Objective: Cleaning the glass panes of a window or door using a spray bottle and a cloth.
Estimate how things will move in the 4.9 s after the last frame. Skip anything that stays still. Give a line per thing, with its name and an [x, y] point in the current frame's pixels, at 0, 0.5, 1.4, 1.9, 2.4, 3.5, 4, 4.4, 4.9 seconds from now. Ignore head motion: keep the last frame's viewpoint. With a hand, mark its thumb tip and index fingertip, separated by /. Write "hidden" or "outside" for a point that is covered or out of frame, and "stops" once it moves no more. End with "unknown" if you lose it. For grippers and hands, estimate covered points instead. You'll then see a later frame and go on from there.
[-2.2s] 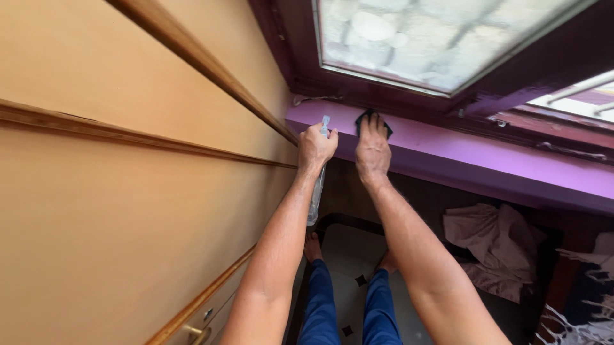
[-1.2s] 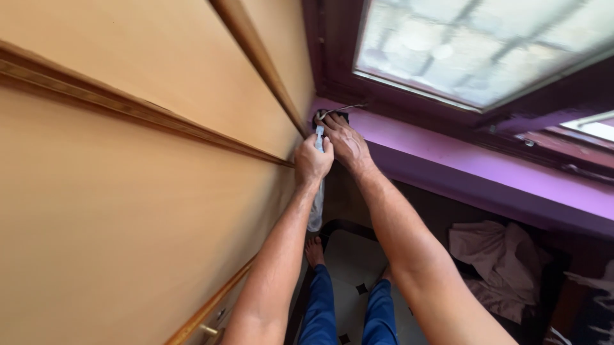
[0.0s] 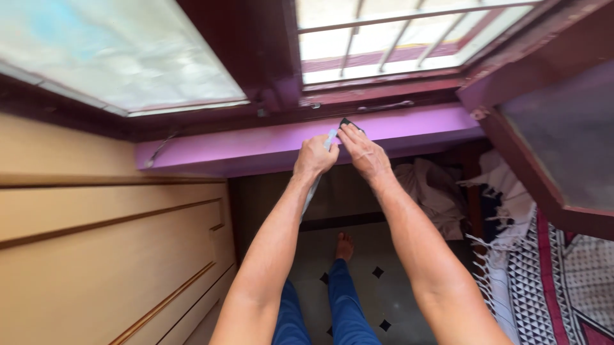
clear plastic spray bottle: [313, 187] [390, 166] [337, 185] [228, 224] [217, 217] [200, 195] [211, 174] [226, 167] [206, 160]
dark green scouring cloth: [349, 127] [453, 112] [391, 121] [258, 149] [262, 160] [290, 123] [264, 98] [252, 83] [253, 86]
left hand: [334, 144]/[329, 144] [422, 129]/[417, 128] [365, 138]/[359, 140] [241, 165]/[237, 174] [232, 180]/[206, 157] [207, 140]/[192, 134] [244, 93]/[230, 98] [259, 94]/[242, 92] [187, 46]/[194, 58]
right hand: [354, 145]/[341, 130] [456, 131]/[449, 108] [385, 139]/[383, 116] [264, 163]/[251, 145] [266, 152]/[262, 142] [289, 118]/[288, 102] [312, 67]/[270, 67] [278, 64]/[237, 65] [280, 62]/[280, 55]

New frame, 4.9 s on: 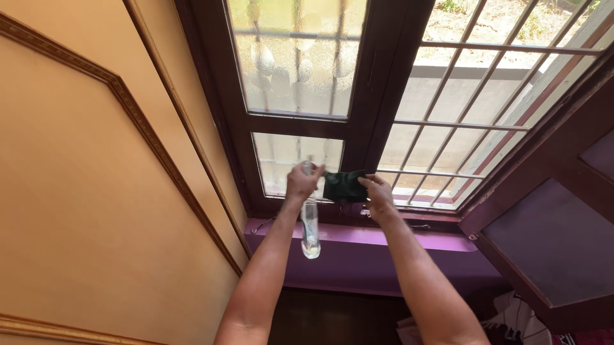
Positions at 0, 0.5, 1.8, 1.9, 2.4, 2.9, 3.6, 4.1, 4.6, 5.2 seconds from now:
clear plastic spray bottle: [310, 220] [331, 231] [328, 234] [327, 235] [327, 237] [308, 241] [265, 233] [295, 274] [268, 267] [302, 254]
dark green scouring cloth: [344, 187] [354, 182] [345, 197] [345, 196] [356, 202] [349, 204] [336, 211] [360, 233] [353, 241] [357, 237]
left hand: [324, 166]/[319, 172] [343, 176]/[340, 181] [342, 180]/[339, 188] [341, 181]/[339, 188] [354, 190]/[349, 197] [330, 186]/[320, 197] [257, 204]/[254, 199] [309, 229]/[304, 236] [267, 221]/[266, 229] [319, 209]/[313, 214]
right hand: [360, 178]/[359, 176] [362, 172]/[358, 170] [347, 199]/[347, 189] [349, 196]/[347, 195] [363, 186]/[349, 195] [360, 196]/[353, 198] [338, 204]/[337, 199] [364, 226]/[365, 221] [357, 233]/[358, 228] [360, 230]/[362, 222]

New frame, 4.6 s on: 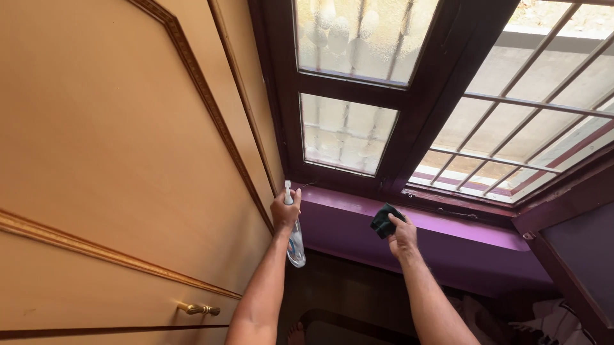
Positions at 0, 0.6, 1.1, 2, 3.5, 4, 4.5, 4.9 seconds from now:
clear plastic spray bottle: [296, 235] [332, 227] [291, 219] [303, 146] outside [366, 48] [319, 142] [330, 220]
dark green scouring cloth: [386, 221] [390, 218] [388, 221] [420, 50] outside outside outside [437, 110]
left hand: [299, 189]/[297, 196] [355, 184]/[347, 188] [293, 169]/[290, 177] [327, 61]/[325, 67] outside outside [340, 50]/[336, 63] [353, 161]/[347, 167]
right hand: [391, 214]/[393, 209] [396, 211]/[398, 204] [390, 214]/[394, 208] [426, 34]/[430, 24] outside outside outside [440, 98]/[441, 90]

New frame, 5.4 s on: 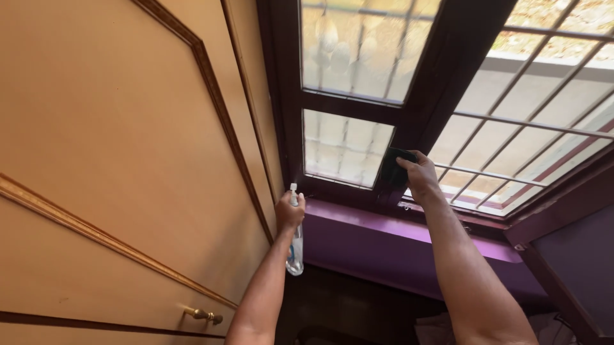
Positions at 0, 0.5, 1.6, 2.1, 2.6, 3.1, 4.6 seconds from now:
clear plastic spray bottle: [296, 241] [330, 269] [456, 214] [465, 216] [447, 213] stops
dark green scouring cloth: [397, 168] [403, 190] [497, 234] [481, 235] [402, 106] [319, 110] [303, 108]
left hand: [303, 193]/[299, 198] [350, 227]/[348, 228] [484, 211]/[448, 194] [479, 210]/[449, 189] [360, 134]/[359, 108] [298, 112]/[309, 90] [286, 110]/[296, 92]
right hand: [398, 157]/[398, 153] [404, 182]/[404, 178] [500, 226]/[502, 223] [482, 227]/[482, 224] [406, 110]/[407, 98] [327, 110]/[323, 99] [311, 113]/[306, 99]

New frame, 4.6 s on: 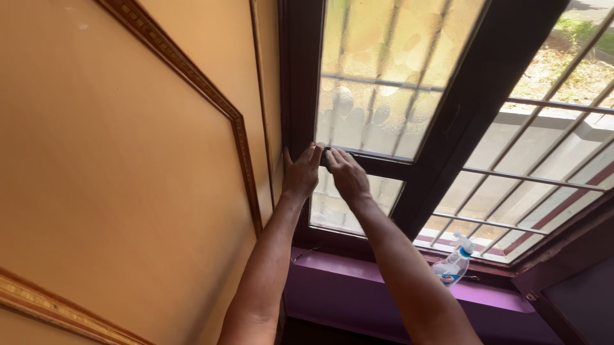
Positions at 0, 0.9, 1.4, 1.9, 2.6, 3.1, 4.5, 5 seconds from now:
dark green scouring cloth: [327, 158] [414, 169] [419, 109] [392, 139] [353, 126] [455, 72] [451, 139] [429, 119]
left hand: [311, 160]/[321, 144] [329, 163]/[340, 148] [346, 140]/[351, 125] [365, 138]/[376, 123] [336, 112]/[333, 84] [416, 111]/[431, 82] [432, 138]/[444, 121] [406, 136]/[419, 116]
right hand: [335, 163]/[329, 150] [416, 171]/[413, 159] [425, 113]/[423, 102] [391, 152]/[382, 140] [351, 144]/[339, 129] [466, 85]/[466, 52] [458, 158]/[453, 134] [428, 144]/[424, 119]

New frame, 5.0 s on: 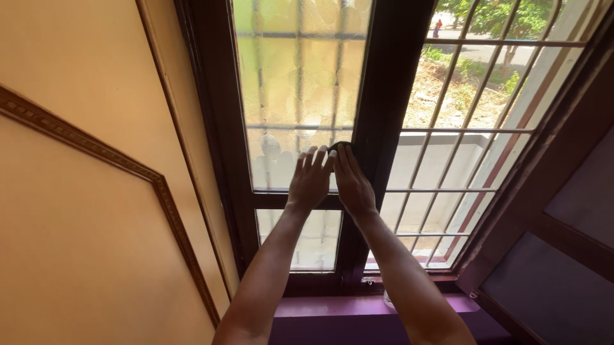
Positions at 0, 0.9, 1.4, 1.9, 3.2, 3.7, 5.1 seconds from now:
dark green scouring cloth: [341, 149] [262, 149] [326, 149] [326, 134] [326, 98] [325, 129] [259, 146]
left hand: [324, 168]/[331, 149] [257, 180]/[256, 158] [311, 157]/[313, 136] [309, 143]/[314, 116] [304, 119]/[307, 89] [296, 134]/[302, 105] [240, 151]/[240, 122]
right hand: [346, 172]/[336, 151] [270, 164]/[259, 145] [324, 168]/[314, 152] [330, 147]/[318, 126] [335, 106]/[326, 87] [325, 137]/[315, 123] [258, 161]/[249, 147]

